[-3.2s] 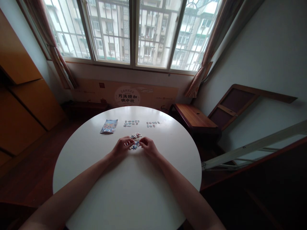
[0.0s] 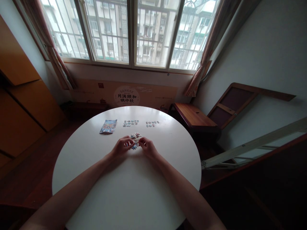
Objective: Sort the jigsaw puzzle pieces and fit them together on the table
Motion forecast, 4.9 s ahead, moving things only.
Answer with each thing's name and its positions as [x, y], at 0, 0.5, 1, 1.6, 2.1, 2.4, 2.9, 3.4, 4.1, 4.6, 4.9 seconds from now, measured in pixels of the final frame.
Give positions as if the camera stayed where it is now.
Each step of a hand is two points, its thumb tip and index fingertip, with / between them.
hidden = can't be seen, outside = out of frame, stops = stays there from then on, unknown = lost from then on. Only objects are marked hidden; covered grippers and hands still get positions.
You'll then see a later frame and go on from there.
small jigsaw puzzle piece: [137, 141] [150, 136] [151, 137] hidden hidden hidden hidden hidden [156, 126] stops
left hand: [134, 144]/[133, 145] [134, 144]/[134, 146] [134, 144]/[134, 146] [134, 143]/[134, 145] [135, 143]/[134, 145] [135, 143]/[134, 145] [135, 144]/[134, 146] [134, 144]/[134, 146] [131, 139]/[130, 139] [131, 141]/[131, 141] [133, 149]/[134, 142]
right hand: [139, 143]/[138, 144] [152, 137]/[151, 137] [153, 138]/[153, 139] [150, 138]/[155, 133] [150, 132]/[158, 128] unknown

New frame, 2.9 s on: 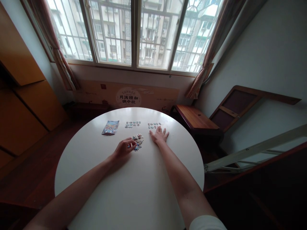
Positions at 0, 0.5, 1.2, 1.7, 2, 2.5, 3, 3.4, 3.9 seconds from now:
small jigsaw puzzle piece: hidden hidden hidden hidden hidden [137, 149] [136, 144] stops
left hand: [136, 145]/[136, 147] [136, 145]/[135, 147] [132, 141]/[132, 141] [133, 143]/[133, 142] [134, 151]/[135, 144] [134, 150]/[133, 148] [135, 146]/[135, 145] [136, 147]/[136, 147] [136, 146]/[137, 143]

